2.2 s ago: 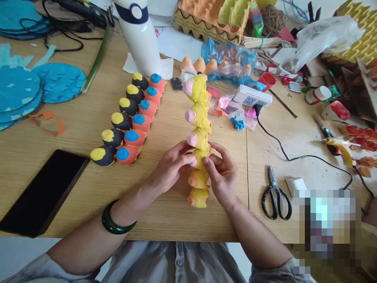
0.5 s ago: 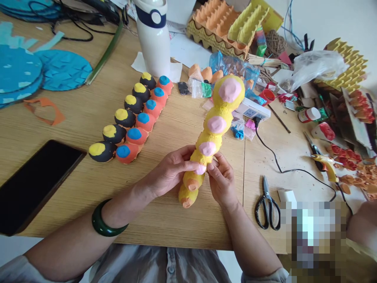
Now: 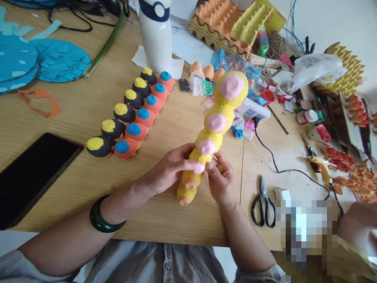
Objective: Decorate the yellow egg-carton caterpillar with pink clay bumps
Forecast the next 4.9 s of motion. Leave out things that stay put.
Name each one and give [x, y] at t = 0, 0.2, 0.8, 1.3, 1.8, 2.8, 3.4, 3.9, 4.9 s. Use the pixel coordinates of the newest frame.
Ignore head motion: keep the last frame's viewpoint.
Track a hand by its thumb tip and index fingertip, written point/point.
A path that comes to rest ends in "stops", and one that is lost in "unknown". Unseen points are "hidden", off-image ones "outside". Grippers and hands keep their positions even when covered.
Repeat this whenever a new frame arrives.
left hand: [203, 166]/[207, 154] [201, 166]/[206, 156] [201, 166]/[204, 158] [200, 165]/[206, 154] [206, 167]/[208, 142] [204, 170]/[209, 150] [200, 159]/[209, 150] [206, 163]/[210, 149] [201, 164]/[203, 154]

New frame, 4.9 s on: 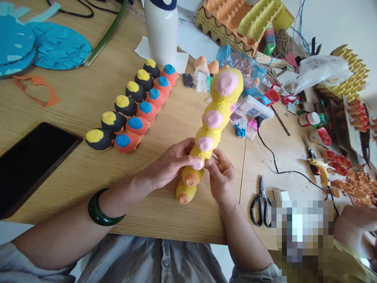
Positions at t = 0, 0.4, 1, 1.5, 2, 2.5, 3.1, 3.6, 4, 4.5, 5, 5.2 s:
left hand: [204, 161]/[206, 151] [202, 161]/[205, 153] [201, 164]/[206, 150] [200, 157]/[203, 153] [202, 161]/[203, 153] [203, 165]/[206, 149] [206, 165]/[207, 148] [204, 163]/[206, 151] [208, 168]/[213, 147] [210, 166]/[211, 146] [205, 176]/[213, 144] [207, 172]/[213, 145]

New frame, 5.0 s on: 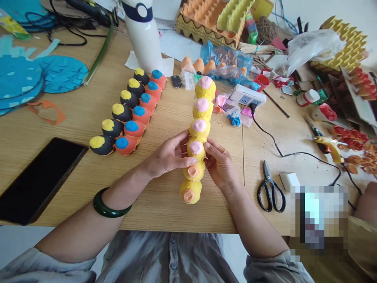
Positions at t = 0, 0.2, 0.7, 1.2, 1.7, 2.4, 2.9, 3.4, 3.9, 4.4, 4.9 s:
left hand: [199, 162]/[205, 133] [201, 158]/[205, 134] [201, 162]/[206, 134] [201, 154]/[203, 134] [202, 148]/[202, 137] [201, 148]/[202, 139] [202, 152]/[201, 138] [201, 149]/[202, 138] [203, 154]/[202, 136] [201, 148]/[200, 137] [202, 152]/[199, 135]

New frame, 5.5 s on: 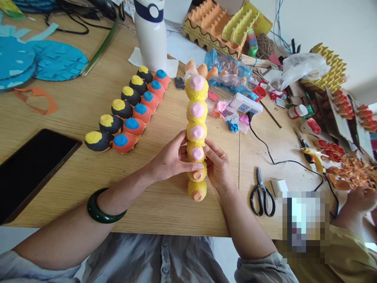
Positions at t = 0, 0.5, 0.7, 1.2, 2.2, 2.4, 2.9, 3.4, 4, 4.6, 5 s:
left hand: [206, 167]/[201, 136] [206, 158]/[202, 140] [206, 164]/[201, 140] [206, 153]/[204, 140] [201, 150]/[202, 142] [201, 152]/[203, 141] [204, 160]/[205, 137] [204, 157]/[204, 139] [203, 157]/[206, 138] [202, 148]/[204, 140] [204, 151]/[205, 141]

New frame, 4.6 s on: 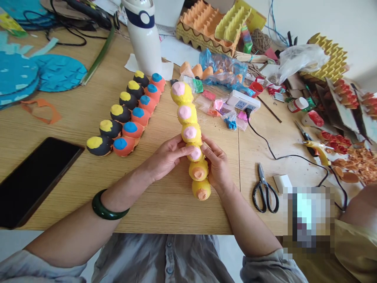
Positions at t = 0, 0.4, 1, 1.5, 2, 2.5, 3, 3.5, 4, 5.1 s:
yellow egg-carton caterpillar with pink bumps: [192, 141] [194, 143] [193, 143] [189, 144] [193, 144] [196, 143] [177, 136] [176, 137] [178, 135] [178, 134]
left hand: [198, 147]/[200, 138] [200, 149]/[202, 139] [197, 144]/[198, 141] [202, 159]/[196, 139] [204, 159]/[197, 138] [201, 145]/[199, 133] [188, 138]/[174, 123] [184, 140]/[171, 119] [178, 130]/[173, 121] [181, 133]/[181, 126]
right hand: [200, 144]/[197, 135] [203, 142]/[198, 136] [200, 144]/[198, 134] [195, 146]/[194, 137] [202, 144]/[198, 136] [205, 141]/[200, 136] [201, 144]/[198, 138] [195, 148]/[189, 144] [196, 145]/[194, 141] [224, 102]/[221, 96]

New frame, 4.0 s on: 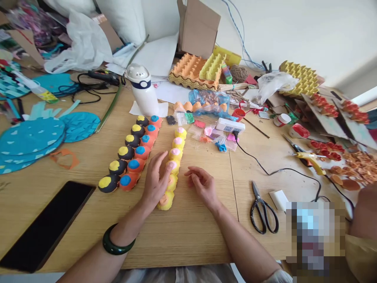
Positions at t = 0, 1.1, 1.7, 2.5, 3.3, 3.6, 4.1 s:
small clear bag of light pink clay: [208, 131] [212, 130] [195, 173] [203, 164] [197, 165] stops
left hand: [172, 162]/[169, 152] [174, 165]/[175, 157] [191, 174]/[190, 164] [178, 176]/[183, 170] [201, 168]/[200, 170] [198, 168]/[199, 170] [196, 170]/[198, 174]
right hand: [189, 173]/[187, 169] [212, 130]/[209, 124] [186, 175]/[188, 158] [203, 164]/[204, 166] [199, 174]/[198, 161] [199, 172]/[195, 163] [201, 170]/[198, 171]

